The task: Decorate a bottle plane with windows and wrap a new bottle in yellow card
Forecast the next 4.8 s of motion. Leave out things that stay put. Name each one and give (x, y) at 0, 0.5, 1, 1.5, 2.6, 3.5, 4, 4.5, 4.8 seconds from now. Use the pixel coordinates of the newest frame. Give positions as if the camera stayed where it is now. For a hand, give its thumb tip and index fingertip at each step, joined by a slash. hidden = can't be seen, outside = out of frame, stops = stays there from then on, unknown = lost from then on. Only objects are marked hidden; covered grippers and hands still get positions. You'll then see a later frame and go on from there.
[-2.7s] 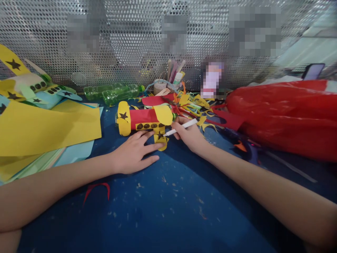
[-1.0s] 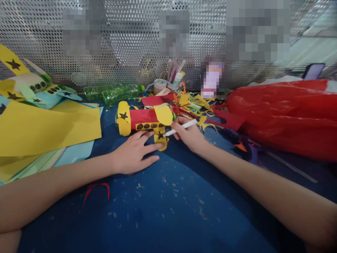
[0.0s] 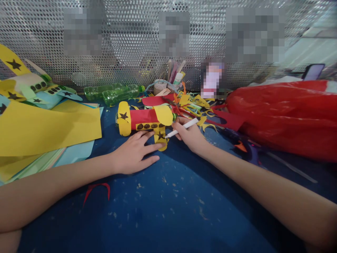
white marker pen: (182, 128) (182, 128) (182, 128) (186, 125) (189, 123) (168, 141) (160, 143) (160, 143) (164, 141)
red and yellow bottle plane: (145, 119) (145, 119) (145, 119) (145, 119) (145, 119) (163, 118) stops
left hand: (159, 157)/(164, 146) (159, 157)/(164, 145) (159, 157)/(164, 145) (159, 157)/(166, 144) (123, 127)/(116, 121) (135, 122)/(139, 116) stops
right hand: (173, 125)/(178, 130) (173, 125)/(178, 130) (173, 125)/(178, 130) (178, 117)/(182, 127) (182, 112)/(180, 125) (160, 141)/(154, 135) (157, 144)/(149, 144) (157, 143)/(150, 145) (161, 141)/(154, 143)

